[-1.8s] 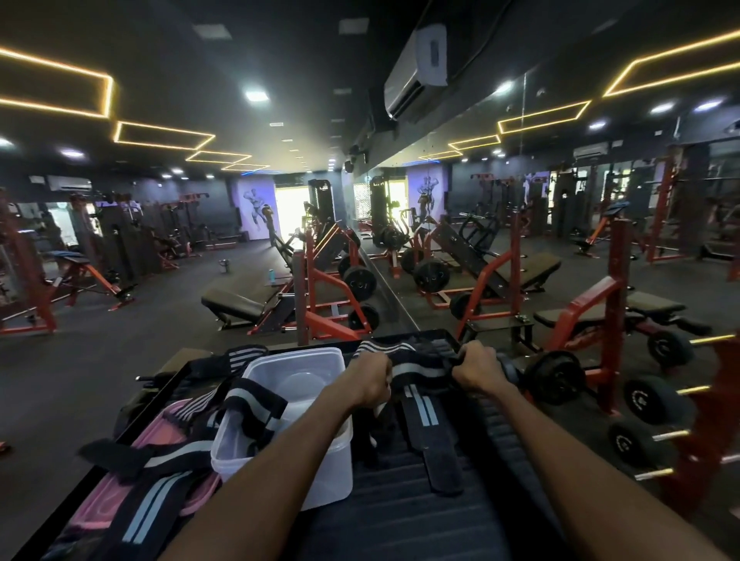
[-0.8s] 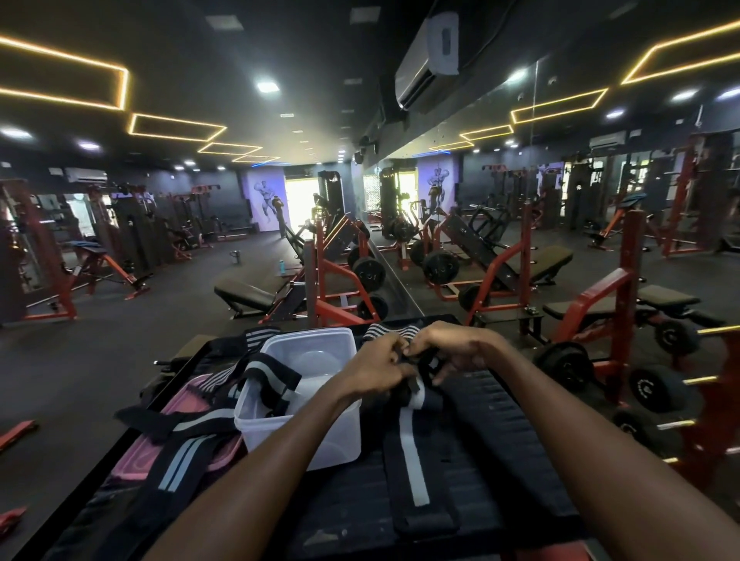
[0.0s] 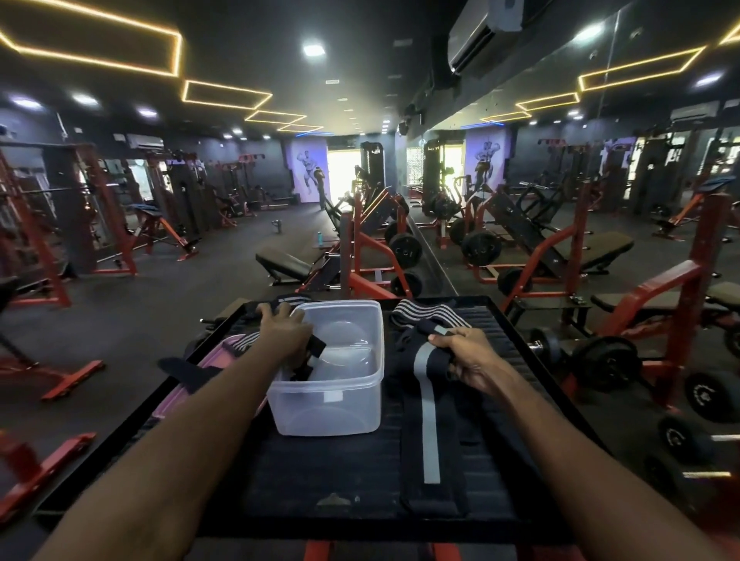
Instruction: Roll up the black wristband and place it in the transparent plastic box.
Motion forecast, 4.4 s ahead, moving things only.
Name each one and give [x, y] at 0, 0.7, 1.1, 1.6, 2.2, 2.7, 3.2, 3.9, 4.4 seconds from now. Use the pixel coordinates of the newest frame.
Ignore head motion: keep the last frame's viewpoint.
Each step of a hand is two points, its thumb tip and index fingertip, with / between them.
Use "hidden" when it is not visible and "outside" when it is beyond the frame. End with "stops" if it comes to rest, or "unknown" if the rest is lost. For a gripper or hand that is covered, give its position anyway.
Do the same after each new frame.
black wrist wrap with a single grey stripe: [429, 411] [420, 394] [419, 394] [424, 405] [462, 377] [487, 377] [485, 382] [468, 392] [468, 404]
black wrist wrap with a single grey stripe: [295, 353] [288, 320] [296, 290] [466, 334] [401, 378] [417, 382] [422, 409] [405, 445] [405, 445]
left hand: [294, 356]/[302, 332] [303, 292]/[303, 280] [338, 250]/[326, 240] [440, 185]/[447, 202] [389, 293]/[410, 312] [410, 321]/[428, 327] [425, 325]/[435, 320] [466, 347]/[472, 369] [457, 339]/[456, 346]
right hand: [427, 341]/[437, 339] [402, 321]/[403, 312] [400, 320]/[401, 312] [426, 308]/[424, 312] [475, 305]/[480, 310] [490, 318]/[484, 316] [484, 325]/[485, 315] [476, 326]/[472, 319] [464, 340]/[459, 354]

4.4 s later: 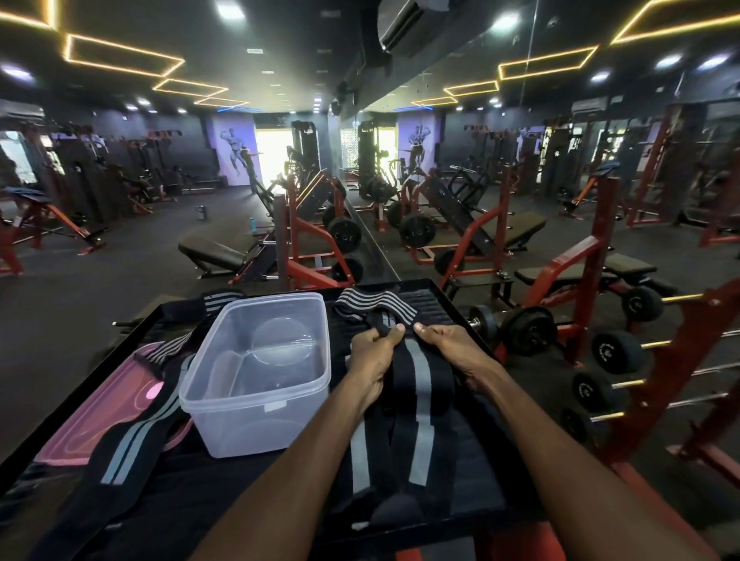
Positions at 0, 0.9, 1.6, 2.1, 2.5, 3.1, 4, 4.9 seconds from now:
black wrist wrap with a single grey stripe: [421, 393] [422, 397] [420, 400] [422, 400] [423, 397] [423, 399] [436, 386] [425, 379]
right hand: [413, 328]/[409, 343] [415, 338]/[411, 332] [414, 342]/[410, 332] [418, 339]/[414, 329] stops

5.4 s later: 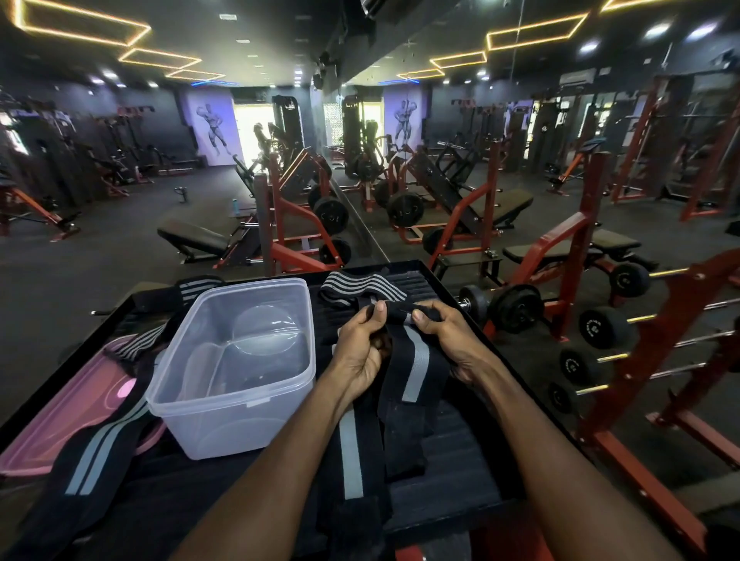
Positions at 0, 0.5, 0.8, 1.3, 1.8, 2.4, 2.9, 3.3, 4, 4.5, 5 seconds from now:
black wrist wrap with a single grey stripe: [414, 359] [412, 359] [415, 356] [412, 352] [405, 346] [403, 331] [405, 327] [408, 320] [405, 316] stops
left hand: [387, 305]/[399, 306] [390, 313]/[395, 305] [399, 310]/[408, 313] [397, 309]/[401, 311] [396, 310]/[399, 318] [395, 314]/[399, 313] [397, 318]/[399, 316] [399, 317]/[402, 318] [402, 320]/[398, 316] [403, 320]/[396, 314] [406, 325]/[394, 305]
right hand: [409, 314]/[406, 313] [408, 315]/[404, 313] [407, 324]/[408, 309] [405, 323]/[405, 310] [405, 322]/[403, 309] [407, 326]/[402, 305] [408, 330]/[404, 307] [406, 328]/[408, 307] [407, 325]/[409, 303] [407, 322]/[409, 307] [408, 314]/[408, 318]

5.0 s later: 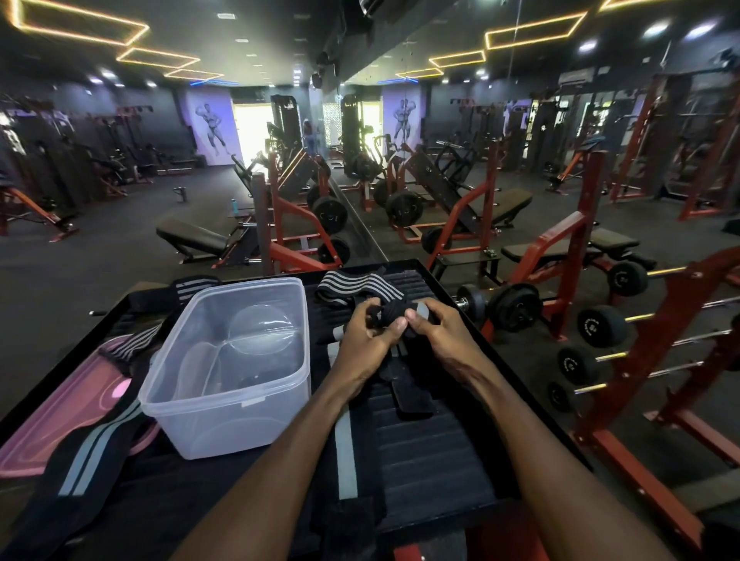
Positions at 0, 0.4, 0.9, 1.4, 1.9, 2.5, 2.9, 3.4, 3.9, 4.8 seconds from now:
black wrist wrap with a single grey stripe: [405, 312] [411, 315] [441, 334] [448, 334] [465, 344] hidden hidden hidden hidden hidden
black wrist wrap with a single grey stripe: [345, 449] [345, 449] [344, 441] [367, 429] [396, 406] [401, 395] [398, 381] [380, 385] [376, 382] [373, 384]
left hand: [402, 324]/[390, 304] [384, 321]/[369, 302] [369, 339]/[351, 322] [347, 331]/[349, 332] [392, 306]/[396, 289] [383, 320]/[389, 318] [398, 303]/[397, 307] [372, 298]/[376, 307] [369, 314]/[371, 309] [360, 310]/[368, 306]
right hand: [404, 313]/[404, 318] [400, 322]/[407, 314] [439, 334]/[455, 331] [452, 306]/[452, 313] [397, 300]/[380, 318] [402, 310]/[397, 314] [398, 307]/[401, 298] [383, 310]/[382, 308] [385, 313]/[380, 312] [383, 304]/[376, 310]

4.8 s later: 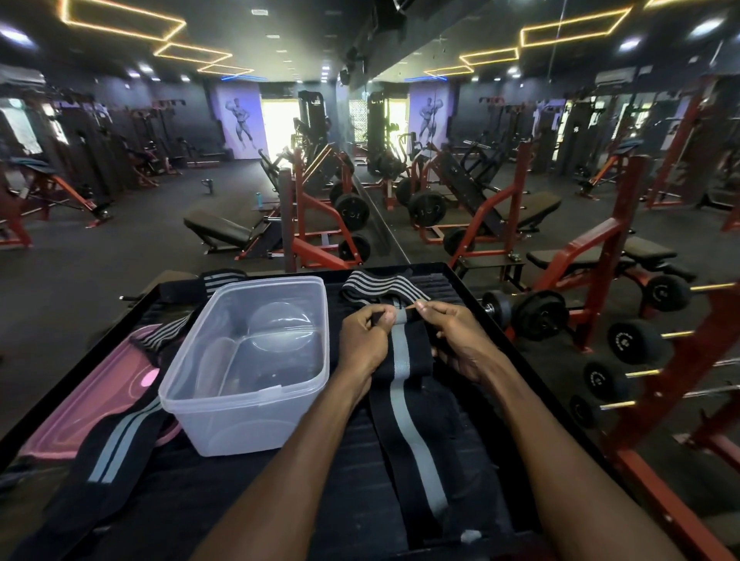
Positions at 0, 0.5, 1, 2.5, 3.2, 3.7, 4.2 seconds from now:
left hand: [389, 314]/[397, 311] [388, 310]/[394, 316] [387, 313]/[396, 312] [370, 306]/[387, 309] [384, 310]/[388, 300] [391, 304]/[394, 301] [397, 311]/[396, 304]

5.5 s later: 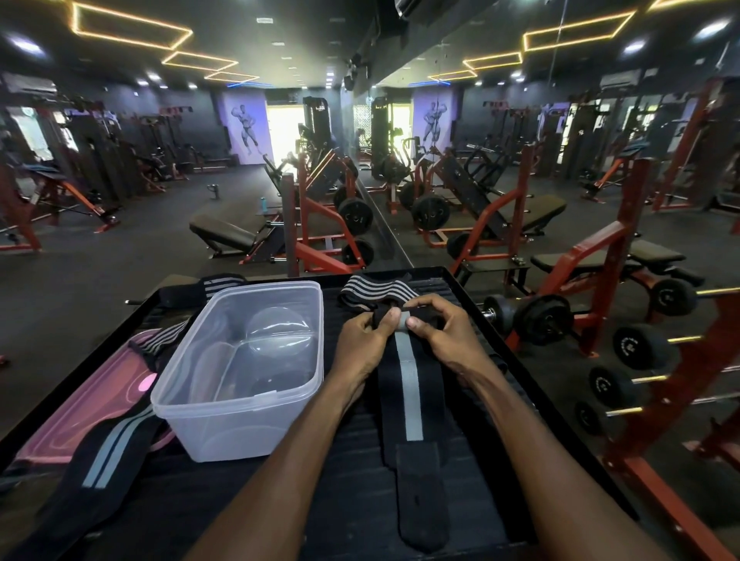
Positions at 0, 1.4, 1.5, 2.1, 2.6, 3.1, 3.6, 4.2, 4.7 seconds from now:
black wrist wrap with a single grey stripe: [409, 376] [394, 360] [394, 360] [400, 347] [404, 329] [405, 319] stops
left hand: [396, 311]/[396, 317] [391, 314]/[392, 309] [391, 316]/[392, 308] [387, 302]/[392, 307] [391, 303]/[399, 310] [396, 316]/[400, 310] [395, 328]/[398, 302] [392, 321]/[393, 303] [390, 308]/[392, 306]
right hand: [407, 320]/[405, 310] [411, 305]/[408, 310] [414, 307]/[411, 307] [407, 317]/[410, 301] [408, 321]/[405, 301] [408, 324]/[408, 304] [408, 309]/[408, 300] [407, 310]/[412, 303] [399, 326]/[411, 306]

